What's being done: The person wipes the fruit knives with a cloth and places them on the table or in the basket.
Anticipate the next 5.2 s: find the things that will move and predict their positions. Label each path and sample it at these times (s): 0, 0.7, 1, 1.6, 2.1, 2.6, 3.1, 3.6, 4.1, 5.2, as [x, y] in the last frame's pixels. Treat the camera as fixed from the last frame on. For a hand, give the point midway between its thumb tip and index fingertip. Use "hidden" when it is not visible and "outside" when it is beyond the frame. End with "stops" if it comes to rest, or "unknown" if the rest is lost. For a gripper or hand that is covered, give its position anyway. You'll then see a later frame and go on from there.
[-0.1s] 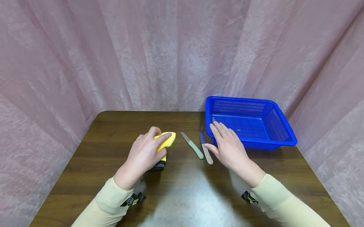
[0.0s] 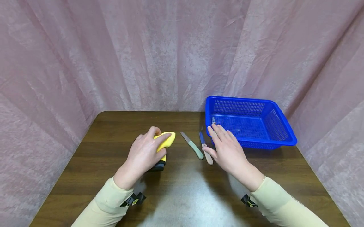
right hand: [204, 138] [193, 151] [191, 153] [191, 151] [191, 150] [192, 151] [193, 151] [194, 151] [196, 151] [196, 147]

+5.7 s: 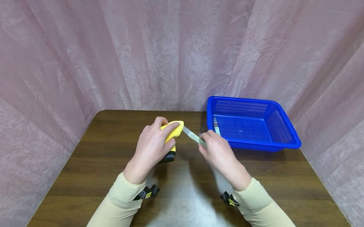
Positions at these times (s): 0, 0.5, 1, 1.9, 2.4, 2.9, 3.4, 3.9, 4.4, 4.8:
folded yellow and dark cloth: [171, 137] [175, 138] [178, 138] [179, 140] [177, 139] [175, 138] [173, 137] [171, 136] [169, 135] [167, 135]
left hand: [173, 132] [178, 132] [182, 133] [183, 135] [182, 134] [179, 133] [177, 132] [175, 131] [172, 130] [170, 129]

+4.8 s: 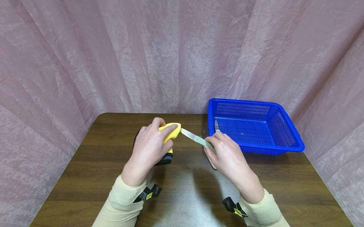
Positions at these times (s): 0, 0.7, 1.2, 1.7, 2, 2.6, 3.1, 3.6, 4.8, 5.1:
folded yellow and dark cloth: [167, 138] [164, 136] [171, 139] [178, 143] [181, 145] [182, 146] [179, 144] [176, 142] [166, 137] [164, 136]
left hand: [170, 133] [167, 131] [174, 134] [183, 138] [186, 140] [186, 141] [183, 139] [180, 137] [169, 132] [166, 131]

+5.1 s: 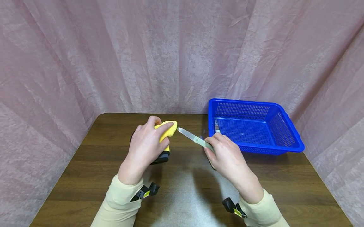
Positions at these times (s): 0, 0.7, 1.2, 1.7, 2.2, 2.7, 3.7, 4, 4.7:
folded yellow and dark cloth: [164, 136] [164, 135] [164, 135] [165, 135] [167, 136] [170, 138] [180, 144] stops
left hand: [166, 131] [166, 130] [166, 130] [167, 130] [168, 131] [172, 132] [184, 139] stops

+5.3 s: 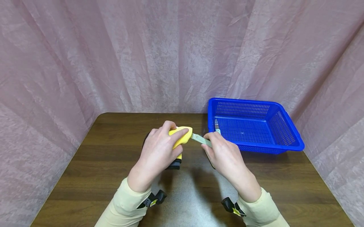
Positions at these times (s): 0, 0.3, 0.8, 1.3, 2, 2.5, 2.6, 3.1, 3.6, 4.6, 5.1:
folded yellow and dark cloth: [178, 142] [176, 141] [173, 140] [171, 139] [167, 137] [165, 135] [166, 135] [171, 137] [179, 142] [178, 143] [173, 141]
left hand: [181, 137] [180, 136] [177, 135] [173, 133] [170, 131] [168, 129] [168, 130] [174, 132] [183, 137] [182, 138] [178, 136]

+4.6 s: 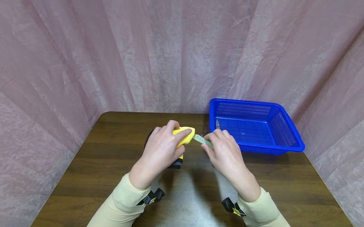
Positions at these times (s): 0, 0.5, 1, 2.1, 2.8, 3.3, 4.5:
folded yellow and dark cloth: [180, 142] [175, 140] [172, 138] [164, 138] [166, 140] [168, 143] [171, 144]
green-handled fruit knife: [198, 138] [199, 139] [200, 140] [210, 136] [232, 129] [239, 123] [233, 126]
left hand: [184, 137] [180, 134] [175, 133] [168, 132] [170, 135] [171, 137] [173, 139]
right hand: [202, 143] [203, 144] [203, 145] [214, 142] [234, 134] [240, 129] [232, 133]

